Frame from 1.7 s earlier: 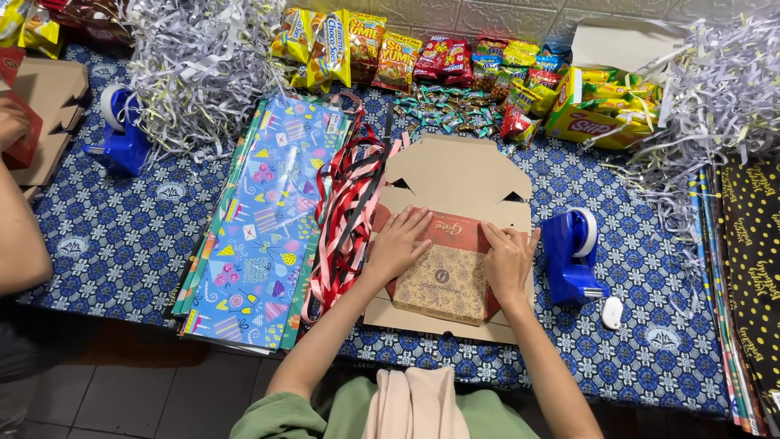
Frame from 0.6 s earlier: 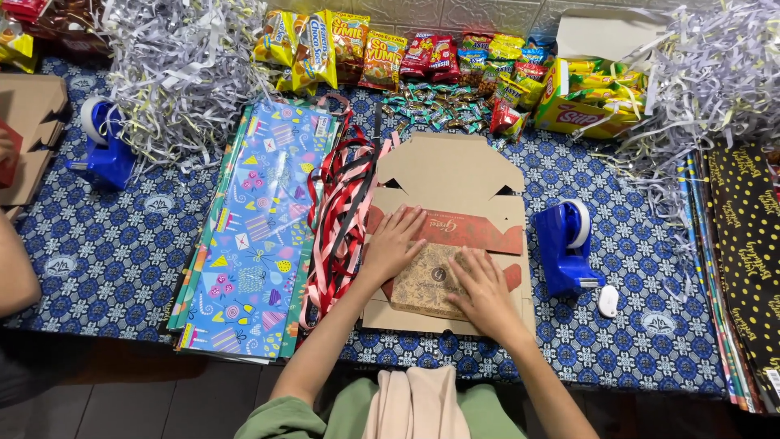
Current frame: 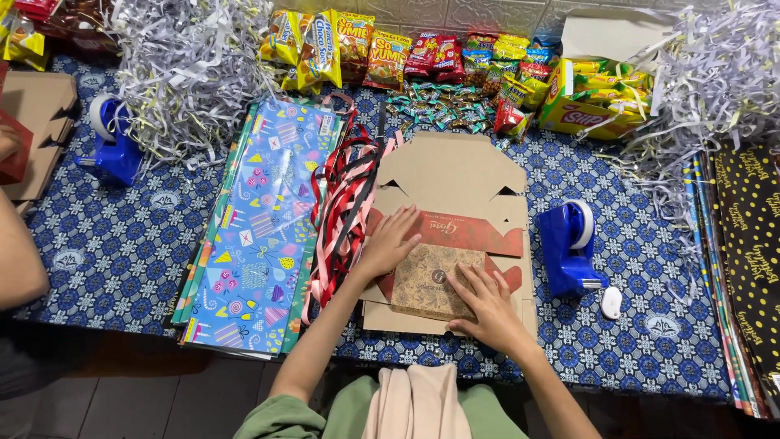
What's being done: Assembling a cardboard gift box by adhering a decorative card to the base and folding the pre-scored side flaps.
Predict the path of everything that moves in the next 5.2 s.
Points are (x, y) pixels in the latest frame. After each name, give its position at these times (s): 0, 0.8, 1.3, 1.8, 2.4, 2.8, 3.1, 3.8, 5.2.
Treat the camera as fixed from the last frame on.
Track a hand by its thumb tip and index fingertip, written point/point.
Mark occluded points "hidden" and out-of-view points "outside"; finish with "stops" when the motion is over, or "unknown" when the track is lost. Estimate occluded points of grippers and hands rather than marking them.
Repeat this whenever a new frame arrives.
red and tan patterned cardboard gift box blank: (441, 265) (441, 262) (441, 258) (440, 250) (433, 245) (431, 247) (431, 247) (432, 245) (433, 264)
left hand: (421, 238)/(421, 214) (387, 234)/(405, 228) (407, 252)/(410, 229) (393, 193)/(385, 184) (396, 172)/(391, 152) (441, 250)/(437, 222) (439, 250)/(438, 223) (444, 257)/(440, 233) (446, 255)/(425, 243)
right hand: (445, 328)/(445, 278) (464, 298)/(461, 274) (476, 262)/(477, 245) (497, 259)/(508, 240) (447, 290)/(443, 259) (450, 278)/(444, 257) (442, 241)/(445, 239) (449, 164)/(449, 150) (434, 216)/(428, 200)

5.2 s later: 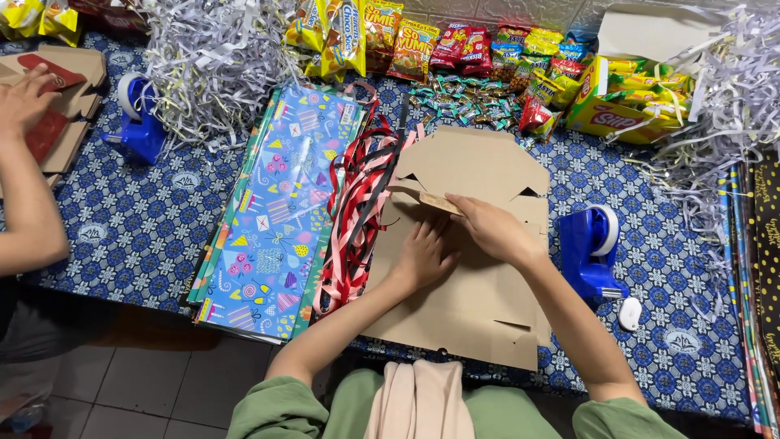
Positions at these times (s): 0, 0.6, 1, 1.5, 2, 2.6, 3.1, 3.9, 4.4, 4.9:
red and tan patterned cardboard gift box blank: (448, 262) (452, 269) (452, 272) (451, 274) stops
left hand: (463, 254)/(442, 240) (458, 251)/(447, 240) (453, 252)/(445, 240) (412, 266)/(411, 248) (443, 228)/(437, 213) (458, 239)/(456, 208) (458, 243)/(456, 211) (457, 243)/(456, 213) (457, 243)/(464, 216) (474, 248)/(464, 217)
right hand: (454, 214)/(448, 197) (444, 266)/(439, 233) (461, 271)/(449, 230) (466, 279)/(446, 238) (458, 280)/(445, 240) (483, 240)/(480, 216) (464, 244)/(478, 215) (463, 242)/(476, 217) (466, 234)/(472, 218) (479, 234)/(476, 222)

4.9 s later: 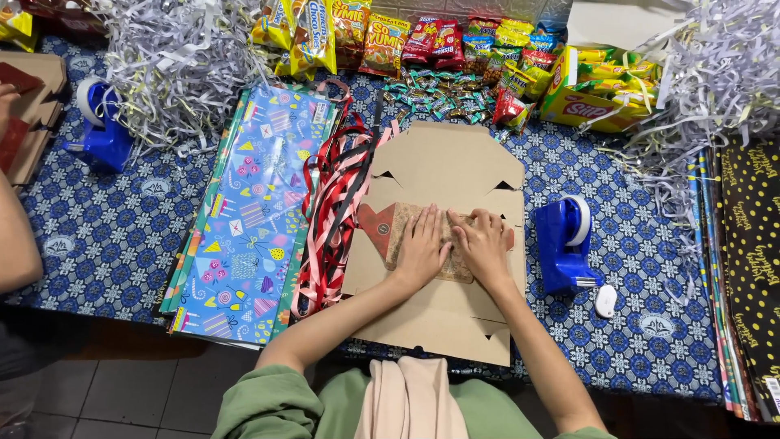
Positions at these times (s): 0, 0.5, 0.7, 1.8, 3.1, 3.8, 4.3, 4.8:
red and tan patterned cardboard gift box blank: (433, 276) (432, 277) (431, 276) (430, 276) (429, 277) (427, 276) (427, 278) (426, 260)
left hand: (451, 244)/(440, 213) (451, 245)/(440, 213) (451, 244)/(439, 214) (448, 244)/(437, 211) (398, 227)/(402, 209) (382, 221)/(373, 199) (376, 239)/(371, 196) (374, 227)/(354, 193)
right hand: (455, 229)/(452, 217) (453, 223)/(462, 214) (453, 231)/(460, 213) (472, 227)/(469, 221) (477, 231)/(472, 218) (473, 232)/(488, 208) (458, 286)/(448, 244) (489, 194)/(483, 176)

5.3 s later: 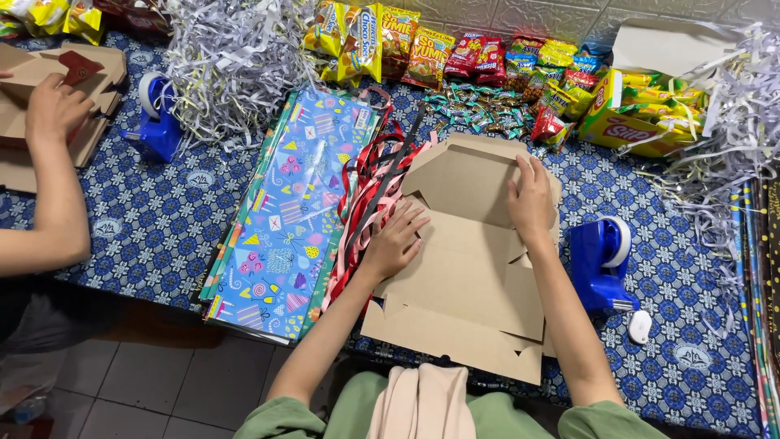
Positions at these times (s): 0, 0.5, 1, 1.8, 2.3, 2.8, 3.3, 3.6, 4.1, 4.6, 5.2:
red and tan patterned cardboard gift box blank: (463, 250) (465, 256) (467, 248) (462, 221) (455, 218) (454, 211) (445, 198) (447, 196) (451, 205) stops
left hand: (421, 242)/(430, 220) (422, 240)/(429, 218) (413, 235)/(411, 205) (403, 230)/(418, 230) (410, 245)/(422, 244) (412, 265)/(433, 252) (416, 276)/(439, 256) (439, 266)/(461, 237) (458, 237)/(454, 238) (477, 224)/(479, 222) (476, 222)/(475, 224)
right hand: (512, 184)/(519, 159) (486, 197)/(491, 176) (485, 182)/(494, 159) (521, 276)/(537, 257) (504, 277)/(516, 255) (478, 271)/(500, 246) (516, 239)/(520, 200) (519, 228)/(506, 203) (510, 257)/(496, 231) (501, 235)/(495, 212) (544, 246)/(531, 234)

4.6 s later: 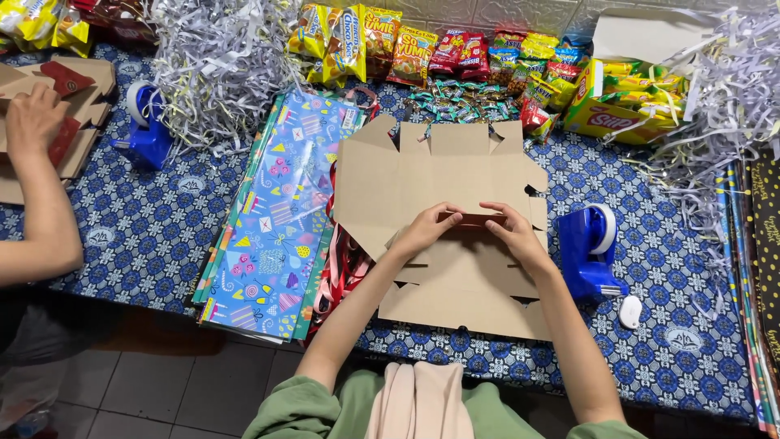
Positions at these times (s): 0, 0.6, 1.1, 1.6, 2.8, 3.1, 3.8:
right hand: (487, 224)/(482, 202) (530, 233)/(517, 222) (542, 247)/(528, 239) (492, 235)/(490, 234) (487, 221)/(496, 219) (485, 225)/(486, 222) (487, 218)/(496, 207)

